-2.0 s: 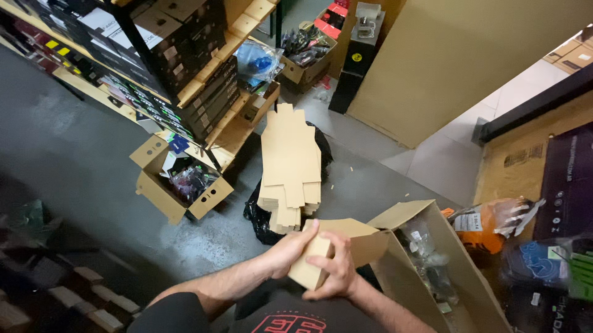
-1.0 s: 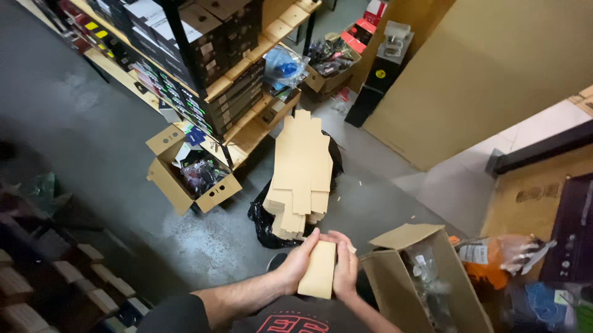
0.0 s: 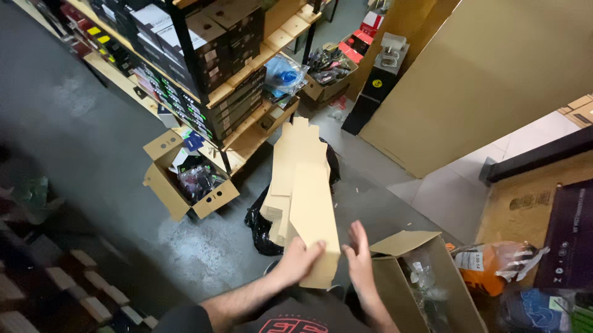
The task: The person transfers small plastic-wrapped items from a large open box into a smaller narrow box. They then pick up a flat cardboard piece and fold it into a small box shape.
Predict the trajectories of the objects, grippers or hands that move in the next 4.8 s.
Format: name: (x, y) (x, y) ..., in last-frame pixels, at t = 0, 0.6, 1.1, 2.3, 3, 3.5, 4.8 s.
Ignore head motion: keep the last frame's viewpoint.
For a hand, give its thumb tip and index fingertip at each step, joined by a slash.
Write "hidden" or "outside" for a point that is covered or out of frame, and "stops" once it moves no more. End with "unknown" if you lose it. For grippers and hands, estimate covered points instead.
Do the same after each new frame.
foldable brown cardboard box blank: (313, 227) (359, 213) (346, 281) (320, 242) (331, 254) (339, 269) (323, 283)
left hand: (324, 247)/(330, 252) (317, 249)/(319, 245) (326, 257)/(316, 269) (322, 242)/(333, 240) (321, 238)/(330, 241) (331, 234)/(346, 255) (316, 243)/(339, 266)
right hand: (349, 247)/(357, 226) (349, 266)/(380, 221) (372, 288)/(371, 260) (339, 283)/(355, 249) (320, 297)/(331, 271) (357, 312)/(355, 278) (355, 299)/(350, 275)

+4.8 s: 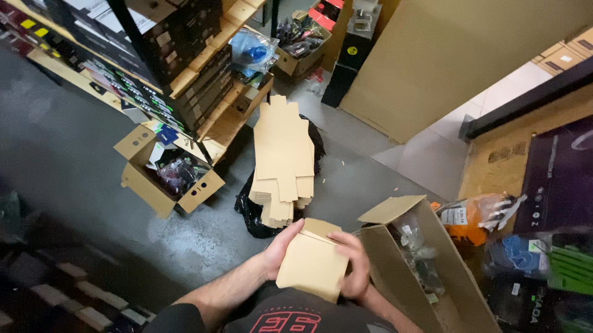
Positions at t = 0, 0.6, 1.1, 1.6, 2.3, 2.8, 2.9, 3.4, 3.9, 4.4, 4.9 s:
foldable brown cardboard box blank: (313, 263) (297, 252) (308, 233) (321, 252) (319, 252) (323, 262) (323, 266) (323, 245) (319, 244) (307, 264) (304, 241)
left hand: (302, 225)/(327, 244) (289, 211)/(293, 227) (311, 248)/(306, 212) (296, 251)/(291, 247) (301, 244)/(282, 248) (314, 251)/(295, 251) (302, 252)/(297, 255) (315, 246)/(318, 251) (318, 237)/(306, 202) (317, 249)/(313, 243) (315, 237)/(308, 236)
right hand: (345, 274)/(338, 251) (312, 292)/(322, 232) (333, 249)/(344, 221) (316, 236)/(315, 224) (335, 241)/(332, 220) (342, 269)/(331, 259) (332, 260)/(322, 252) (340, 228)/(352, 206) (332, 236)/(333, 213) (325, 236)/(312, 234) (338, 229)/(329, 220)

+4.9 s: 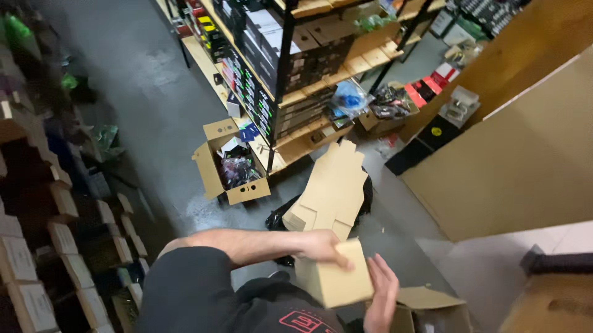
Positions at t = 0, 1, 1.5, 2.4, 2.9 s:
foldable brown cardboard box blank: (337, 274) (358, 290) (351, 282) (363, 308) (357, 317)
left hand: (352, 275)/(342, 272) (360, 271)/(378, 290) (352, 242)/(350, 262) (364, 280)/(378, 301) (356, 263)/(365, 294)
right hand: (376, 279)/(369, 267) (393, 297)/(390, 283) (368, 292)/(370, 278) (404, 322)/(381, 289) (404, 327)/(378, 296)

